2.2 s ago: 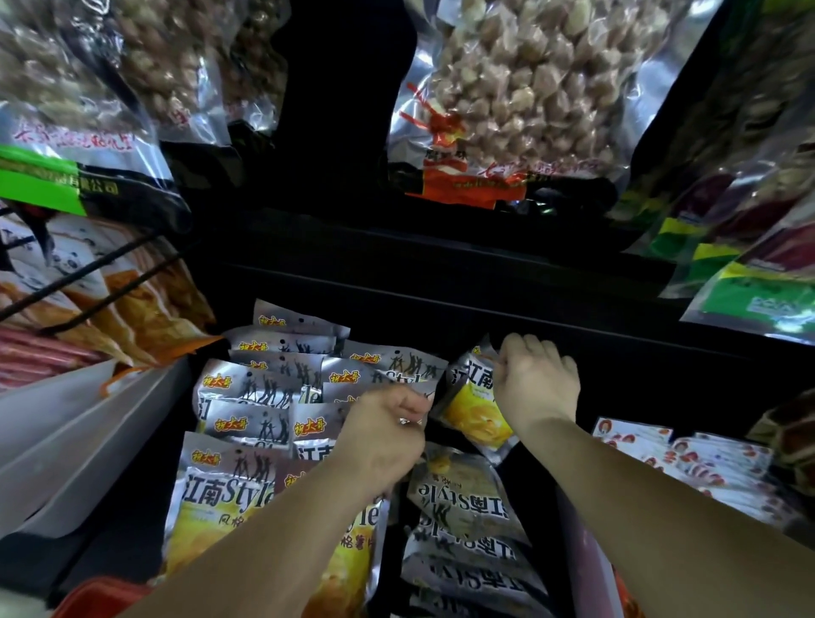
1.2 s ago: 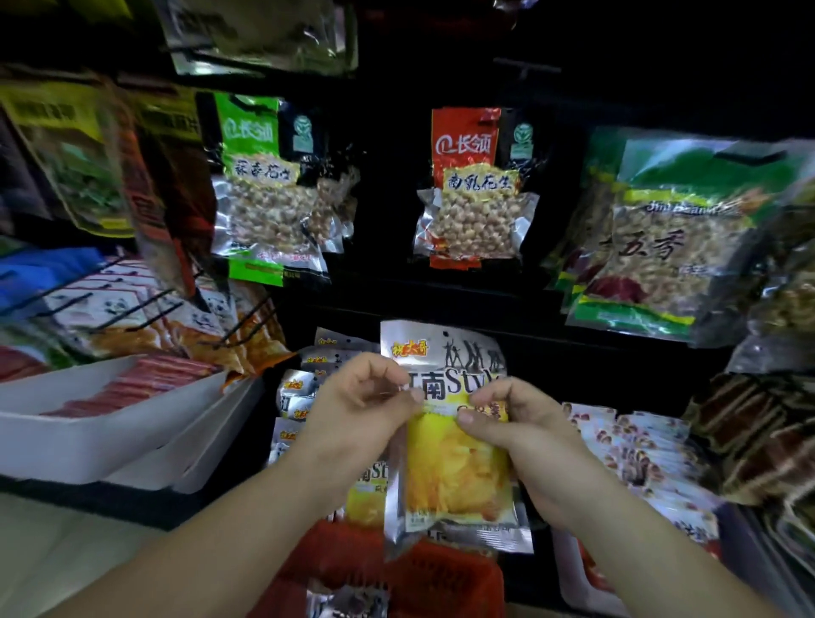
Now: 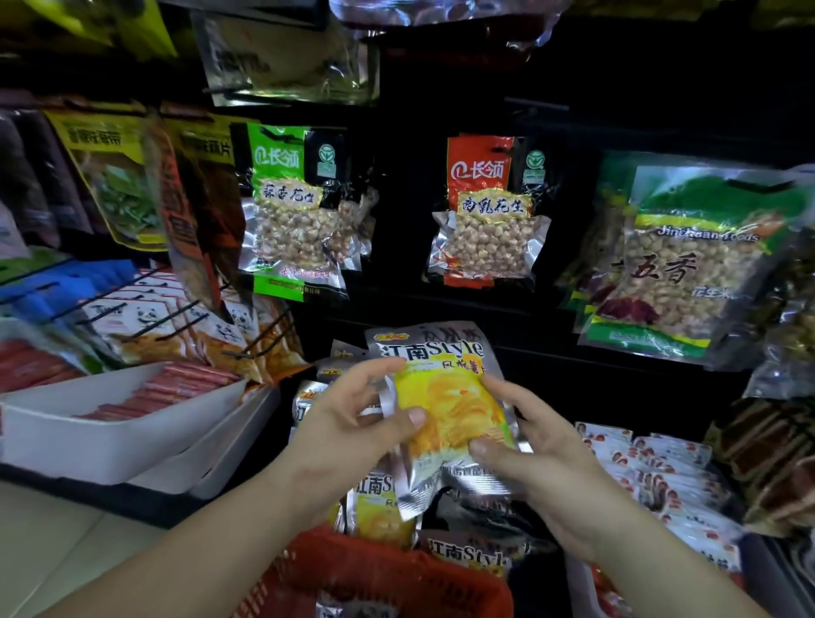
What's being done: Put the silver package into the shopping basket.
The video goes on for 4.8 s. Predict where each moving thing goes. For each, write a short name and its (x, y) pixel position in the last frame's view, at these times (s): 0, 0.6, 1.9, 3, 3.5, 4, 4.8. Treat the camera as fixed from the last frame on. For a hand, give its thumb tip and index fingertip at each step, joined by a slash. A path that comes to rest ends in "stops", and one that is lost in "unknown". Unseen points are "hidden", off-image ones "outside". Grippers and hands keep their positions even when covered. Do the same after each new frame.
silver and yellow snack packet: (444, 408) (438, 397) (438, 430) (529, 432) (543, 420) (523, 421) hidden
silver and yellow snack packet: (475, 457) (475, 457) hidden (490, 451) (498, 435) (473, 408) (461, 425)
left hand: (420, 412)/(409, 357) (425, 444)/(442, 401) (439, 413)/(445, 385) (479, 467)/(482, 444) (474, 414)/(479, 418) (438, 372)/(436, 387) (420, 370)/(414, 381)
right hand: (468, 446)/(482, 372) (473, 421)/(485, 361) (476, 468)/(468, 375) (547, 425)/(550, 408) (560, 413)/(557, 413) (526, 412)/(521, 408) (474, 436)/(492, 436)

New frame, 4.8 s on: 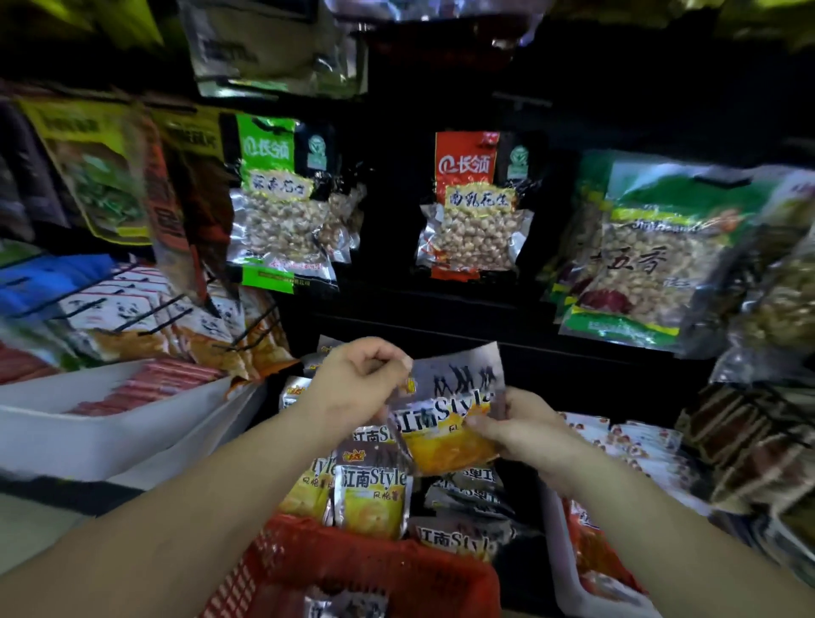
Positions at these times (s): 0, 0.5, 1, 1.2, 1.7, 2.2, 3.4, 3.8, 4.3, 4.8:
silver and yellow snack packet: (448, 412) (440, 427) (438, 411) (417, 405) (429, 394) (414, 385) (418, 405) (428, 383) (423, 386) (524, 407)
left hand: (409, 358)/(403, 368) (397, 413)/(386, 394) (381, 395)/(394, 371) (365, 387)/(371, 359) (424, 447)/(402, 360) (410, 441)/(393, 349) (413, 452)/(401, 363) (405, 466)/(408, 376) (454, 429)/(438, 374) (472, 425)/(474, 407)
right hand: (461, 422)/(478, 421) (451, 408)/(486, 358) (446, 408)/(458, 371) (444, 405)/(458, 351) (453, 398)/(487, 335) (449, 442)/(454, 370) (461, 408)/(460, 371) (436, 467)/(449, 360) (449, 459)/(442, 388) (516, 412)/(520, 377)

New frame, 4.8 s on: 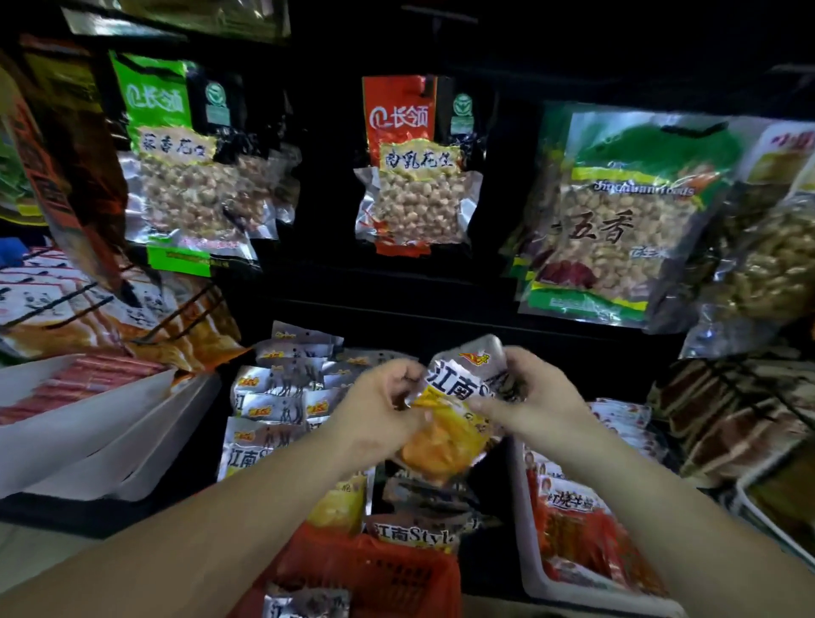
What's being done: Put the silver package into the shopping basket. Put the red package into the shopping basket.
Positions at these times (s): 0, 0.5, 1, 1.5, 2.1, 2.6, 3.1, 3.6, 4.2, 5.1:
silver and yellow snack packet: (453, 410) (437, 401) (436, 391) (428, 384) (437, 372) stops
stack of silver and yellow snack packets: (425, 516) (425, 516) (425, 516) (425, 516) (432, 500) (429, 468) (416, 466) (414, 467) (580, 494) (580, 494)
left hand: (423, 419)/(424, 399) (413, 426)/(414, 410) (425, 440)/(422, 419) (425, 444)/(420, 410) (414, 445)/(416, 437) (401, 423)/(406, 400) (403, 500)/(412, 478) (399, 514)/(422, 470) (500, 495)/(495, 463) (554, 584)/(553, 549)
right hand: (470, 403)/(474, 364) (460, 395)/(451, 388) (466, 401)/(466, 392) (450, 416)/(428, 373) (441, 414)/(453, 419) (427, 503)/(415, 429) (417, 478)/(415, 448) (427, 500)/(429, 450) (522, 524)/(538, 553) (616, 587)/(606, 592)

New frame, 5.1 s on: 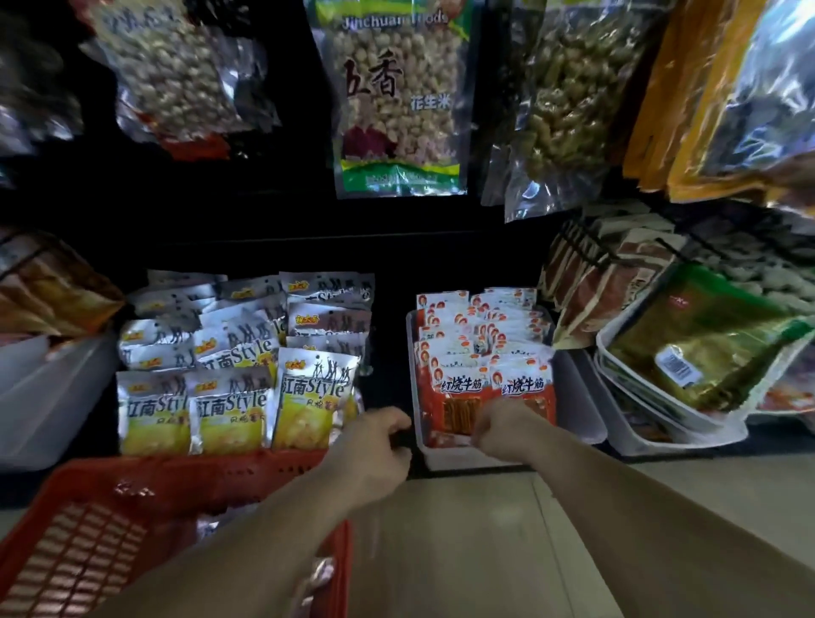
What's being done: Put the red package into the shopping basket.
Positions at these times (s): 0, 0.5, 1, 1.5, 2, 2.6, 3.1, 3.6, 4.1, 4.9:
red and white snack packet: (458, 403) (458, 403) (458, 403) (463, 414) (474, 417) (486, 407) (465, 364) (464, 354) (469, 340) (476, 344)
left hand: (405, 444)/(411, 417) (459, 407)/(461, 375) (455, 434)/(456, 427) (446, 377)/(449, 380) (448, 397)/(459, 392) (470, 400)/(473, 396) (464, 364)/(457, 340) (452, 390)/(447, 341) (487, 384)/(483, 378) (456, 372)/(447, 324)
right hand: (482, 440)/(474, 446) (488, 434)/(484, 448) (492, 444)/(487, 437) (478, 402)/(503, 404) (487, 427)/(500, 428) (505, 401)/(516, 406) (471, 353)/(473, 318) (474, 373)/(467, 320) (475, 343)/(471, 319) (483, 367)/(472, 311)

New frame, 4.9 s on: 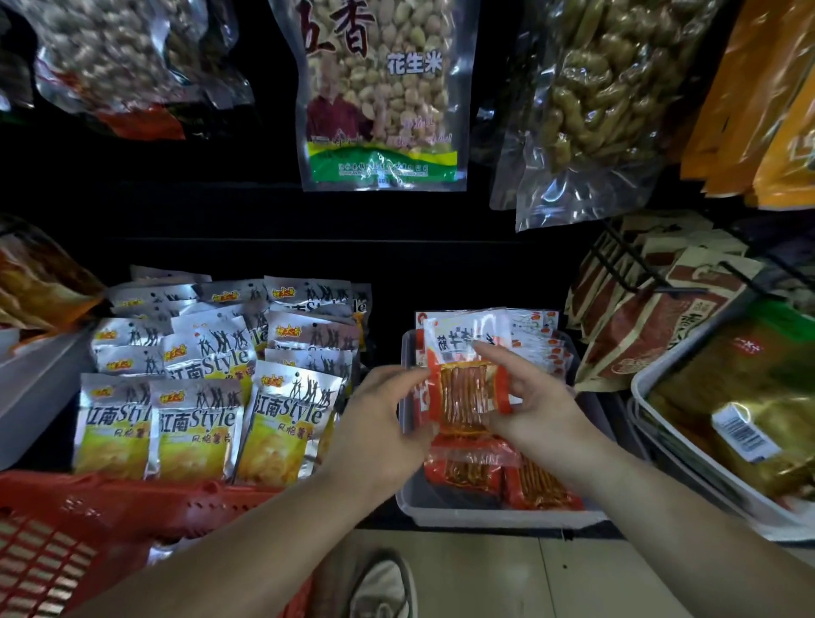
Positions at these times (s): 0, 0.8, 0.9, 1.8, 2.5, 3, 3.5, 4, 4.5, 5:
red and white snack packet: (466, 386) (456, 457) (451, 486) (466, 503) stops
red and white snack packet: (463, 474) (463, 474) (463, 474) (463, 474) (455, 439) (462, 428) (458, 419) (466, 404) (479, 405) (471, 426)
left hand: (442, 418)/(436, 356) (431, 450)/(434, 404) (423, 468)/(441, 422) (449, 493)/(459, 486) (458, 479)/(428, 503) (443, 421)/(444, 403) (449, 415)/(453, 374) (452, 427)/(452, 370) (474, 440)/(475, 436) (433, 394)/(441, 351)
right hand: (478, 414)/(468, 341) (461, 461)/(463, 461) (453, 498)/(453, 488) (474, 424)/(471, 443) (469, 408)/(477, 409) (480, 378)/(503, 374) (476, 406)/(479, 345) (480, 441)/(468, 359) (479, 382)/(471, 346) (480, 413)/(470, 370)

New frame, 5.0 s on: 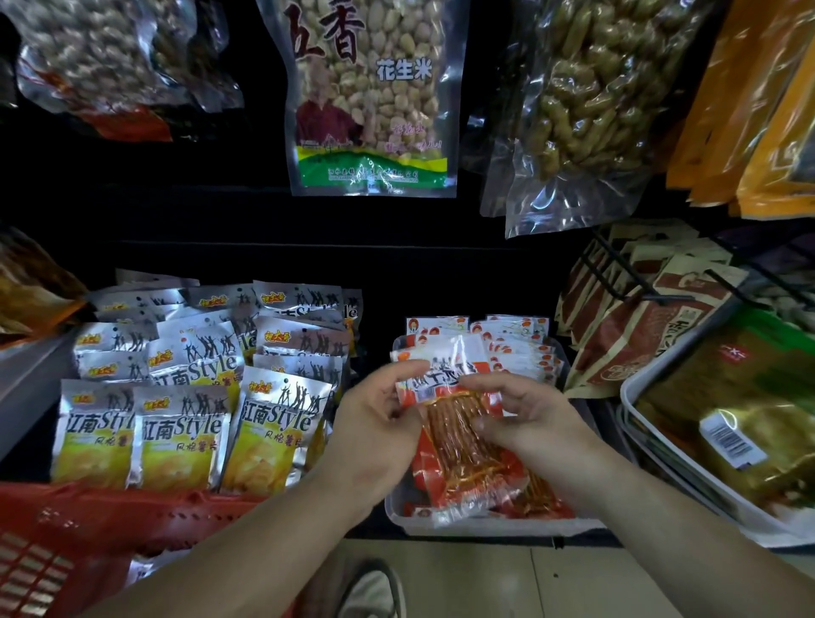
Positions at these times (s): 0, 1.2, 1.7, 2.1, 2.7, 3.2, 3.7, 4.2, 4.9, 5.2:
red and white snack packet: (460, 433) (453, 423) (453, 509) (453, 509) (453, 509) (453, 509) (453, 509) (453, 509) (453, 509) hidden
red and white snack packet: (447, 476) (447, 476) (447, 476) (447, 476) (443, 442) (441, 428) (437, 458) (466, 427) (466, 386) (463, 436)
left hand: (422, 401)/(430, 357) (427, 436)/(423, 389) (435, 495)/(460, 464) (435, 485)/(452, 475) (417, 441)/(425, 411) (399, 435)/(413, 408) (433, 426)/(433, 397) (443, 424)/(440, 369) (445, 424)/(452, 414) (431, 415)/(429, 363)
right hand: (470, 420)/(459, 377) (466, 418)/(469, 422) (471, 427)/(473, 469) (461, 448)/(453, 500) (454, 418)/(452, 382) (462, 397)/(452, 401) (459, 403)/(468, 390) (470, 408)/(471, 346) (456, 386)/(447, 351) (470, 427)/(457, 349)

